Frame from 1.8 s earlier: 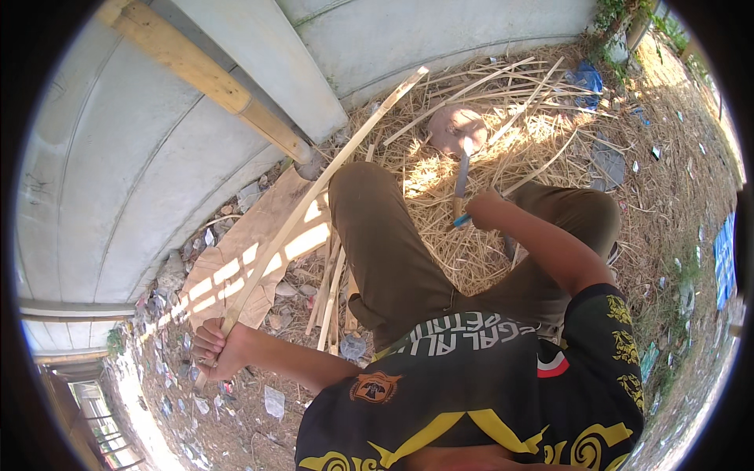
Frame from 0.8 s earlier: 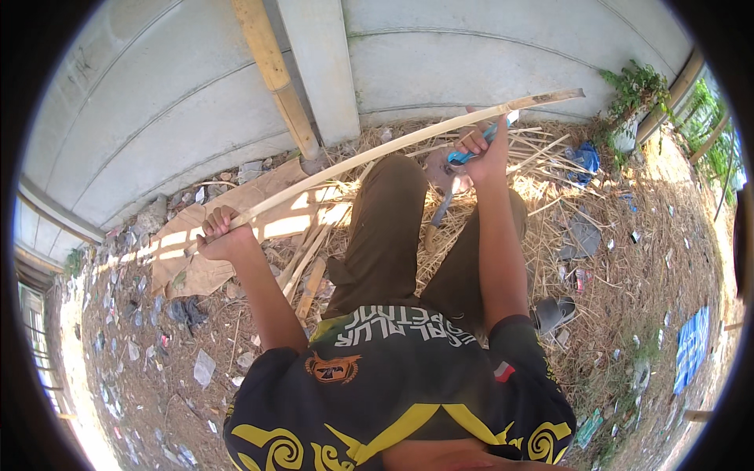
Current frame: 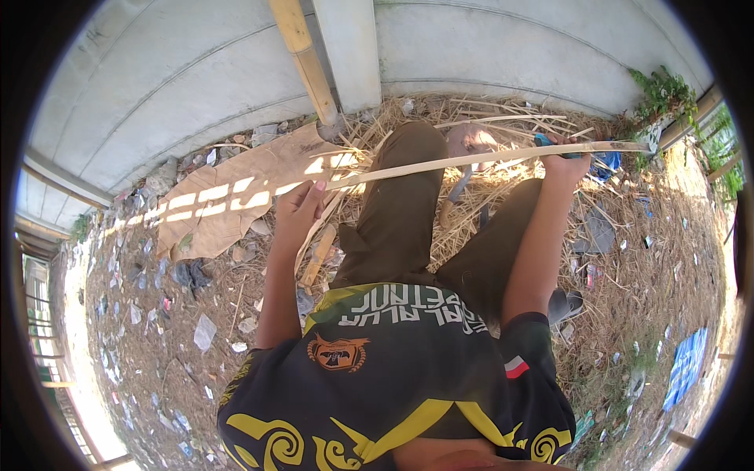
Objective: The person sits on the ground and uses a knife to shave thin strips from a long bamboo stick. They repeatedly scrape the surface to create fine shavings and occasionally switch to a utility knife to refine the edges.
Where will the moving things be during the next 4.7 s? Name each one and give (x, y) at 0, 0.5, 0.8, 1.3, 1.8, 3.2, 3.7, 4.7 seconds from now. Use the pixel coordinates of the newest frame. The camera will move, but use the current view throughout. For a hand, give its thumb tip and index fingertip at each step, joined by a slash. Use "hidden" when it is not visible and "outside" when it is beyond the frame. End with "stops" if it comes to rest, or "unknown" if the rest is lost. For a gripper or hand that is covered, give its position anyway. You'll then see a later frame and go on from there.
long flat bamboo stick: (438, 164) (460, 142) (432, 121) (550, 144) (569, 208) (487, 255) (565, 244) (453, 272)
blue utility knife: (556, 146) (548, 135) (554, 119) (533, 211) (499, 248) (544, 265) (512, 259) (531, 270)
left hand: (335, 192)/(328, 203) (346, 210)/(333, 227) (348, 208)/(350, 227) (455, 202)/(454, 217) (477, 234)/(469, 246) (305, 259)/(290, 274) (473, 250)/(457, 261) (273, 275)/(254, 285)
right hand: (587, 146)/(574, 142) (548, 118)/(540, 126) (543, 114)/(541, 127) (528, 217)/(534, 222) (495, 258)/(511, 269) (532, 269)/(535, 285) (507, 268)/(518, 281) (517, 274)/(522, 292)

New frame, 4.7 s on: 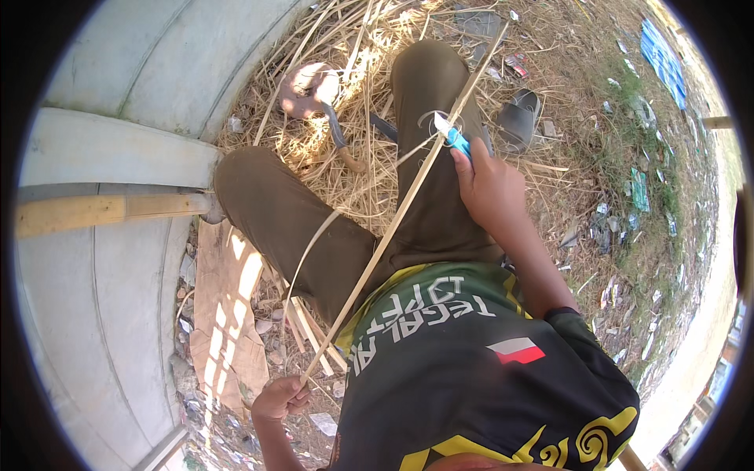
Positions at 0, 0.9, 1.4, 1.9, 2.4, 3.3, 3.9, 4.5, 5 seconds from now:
long flat bamboo stick: (403, 208) (448, 64) (414, 168) (415, 178) (466, 92) (400, 196) (434, 116) (429, 94) (425, 117)
blue utility knife: (457, 141) (428, 155) (443, 151) (460, 132) (428, 154) (455, 139) (451, 134) (433, 163) (433, 158)
left hand: (295, 380)/(296, 395) (392, 187)/(390, 215) (328, 340)/(333, 357) (305, 362)/(308, 377) (388, 218)/(383, 235) (290, 389)/(295, 404) (352, 245)/(348, 267) (391, 190)/(394, 216) (362, 238)/(363, 267)
right hand: (450, 160)/(473, 167) (430, 167)/(454, 167) (443, 162)/(466, 166) (459, 149)/(474, 159) (431, 167)/(452, 167) (452, 151)/(469, 157) (451, 147)/(471, 156) (438, 176)/(460, 174) (432, 172)/(457, 172)

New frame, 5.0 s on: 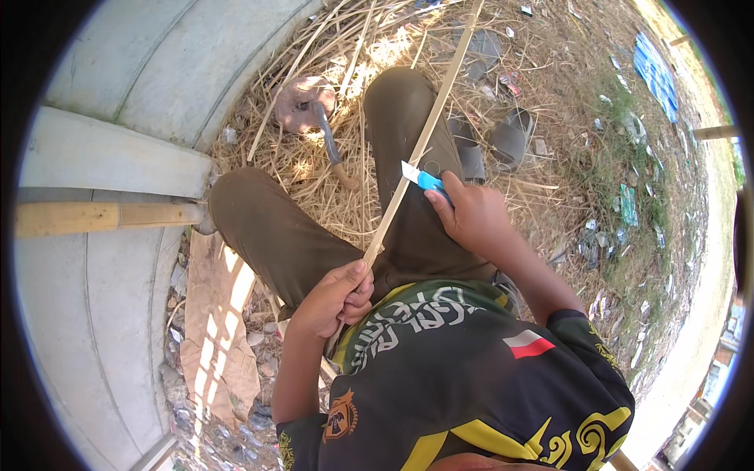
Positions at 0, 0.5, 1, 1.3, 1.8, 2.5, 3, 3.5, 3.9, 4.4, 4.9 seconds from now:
long flat bamboo stick: (423, 142) (407, 209) (415, 196) (416, 157) (407, 146) (400, 164) (381, 215) (395, 188) (418, 106) (411, 120) (396, 167)
blue utility knife: (429, 183) (449, 179) (455, 172) (431, 180) (416, 197) (411, 196) (419, 174) (421, 177) (411, 190) stops
left hand: (360, 260)/(360, 288) (305, 368)/(307, 384) (306, 369)/(308, 384) (335, 289)/(339, 319) (368, 225)/(362, 260) (338, 287)/(339, 328) (298, 395)/(303, 416) (307, 346)/(310, 371) (380, 208)/(384, 239) (382, 217)/(386, 245) (345, 305)/(349, 333)
right hand: (428, 197)/(451, 196) (450, 190)/(467, 196) (457, 180)/(466, 187) (434, 191)/(452, 193) (421, 207)/(444, 203) (416, 207)/(438, 203) (416, 193)/(438, 197) (426, 190)/(447, 195) (417, 203)/(440, 202) (415, 208)/(439, 204) (415, 200)/(438, 199)

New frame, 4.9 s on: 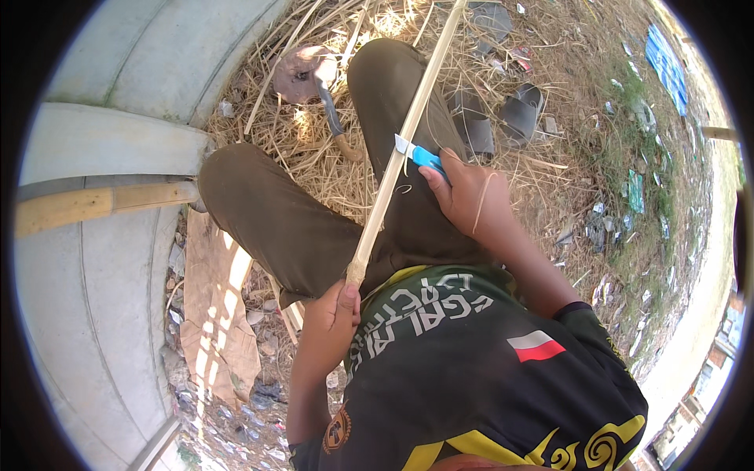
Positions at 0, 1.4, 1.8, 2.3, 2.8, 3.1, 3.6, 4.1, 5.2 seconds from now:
long flat bamboo stick: (405, 137) (246, 175) (225, 190) (249, 161) (256, 113) (347, 136) (335, 175) (338, 167) (356, 163)
blue utility knife: (425, 159) (336, 48) (397, 162) (397, 162) (397, 162) hidden hidden hidden hidden
large black knife: (379, 119) (379, 119) (379, 119) (378, 106) outside (613, 28) hidden hidden (728, 237)
left hand: (349, 285)/(353, 314) (299, 295)/(307, 320) (303, 299)/(316, 311) (304, 297)/(309, 302) (255, 292)/(262, 303) (256, 286)/(247, 309) (227, 332)/(214, 340) (220, 324)/(212, 334) (238, 323)/(232, 340)
right hand: (426, 172)/(450, 172) (355, 60)/(378, 60) (394, 138)/(402, 137) (409, 132)/(413, 129) outside (555, 76)/(547, 87) (474, 165)/(485, 174) (475, 156)/(487, 164) (477, 166)/(490, 171)

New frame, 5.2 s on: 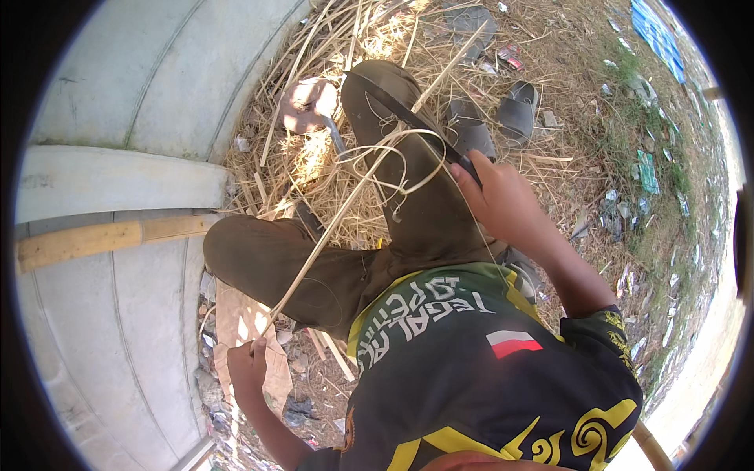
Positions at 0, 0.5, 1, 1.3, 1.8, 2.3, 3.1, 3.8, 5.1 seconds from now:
long flat bamboo stick: (362, 184) (376, 189) (385, 183) (378, 180) (384, 178) (395, 171) (406, 158) (405, 151) (398, 135)
large black knife: (417, 125) (441, 128) (457, 131) (653, 104) (558, 125) (384, 236) (436, 104) (468, 72) (473, 81)
left hand: (262, 336)/(257, 353) (267, 329)/(261, 344) (269, 323)/(263, 345) (267, 325)/(261, 348) (272, 324)/(264, 350) (292, 320)/(286, 345) (304, 306)/(293, 329) (296, 312)/(289, 328) (297, 303)/(288, 319)
right hand: (459, 169)/(476, 173) (500, 158)/(501, 164) (508, 167)/(512, 180) (591, 157)/(570, 177) (523, 184)/(530, 198) (447, 247)/(467, 229) (473, 158)/(499, 155) (493, 114)/(498, 147) (483, 80)/(498, 112)

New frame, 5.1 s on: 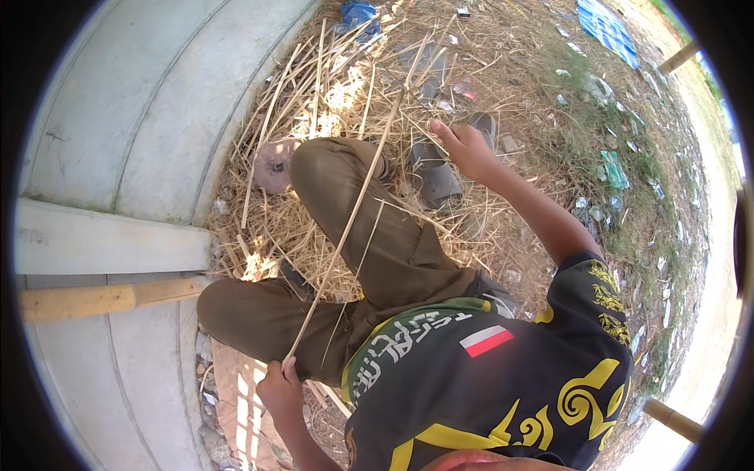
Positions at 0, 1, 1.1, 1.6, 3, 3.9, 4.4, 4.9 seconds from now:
long flat bamboo stick: (363, 191) (349, 200) (327, 197) (272, 207) (230, 241) (204, 137) (217, 170) (240, 164)
blue utility knife: hidden hidden hidden hidden hidden (241, 159) (264, 202) (291, 194)
large black knife: (422, 132) hidden hidden (439, 63) (357, 247) stops
left hand: (290, 358)/(284, 374) (274, 388)/(270, 403) (273, 392)/(270, 406) (271, 343)/(270, 369) (279, 352)/(287, 365) (261, 240)/(262, 246) (273, 236)/(288, 250) (281, 241)/(291, 251)
right hand: (433, 127)/(452, 153) (551, 89)/(549, 102) (563, 96)/(555, 106) (455, 86)/(461, 115) (371, 222)/(376, 218) (206, 153)/(219, 150) (267, 203)/(272, 193) (291, 191)/(290, 190)

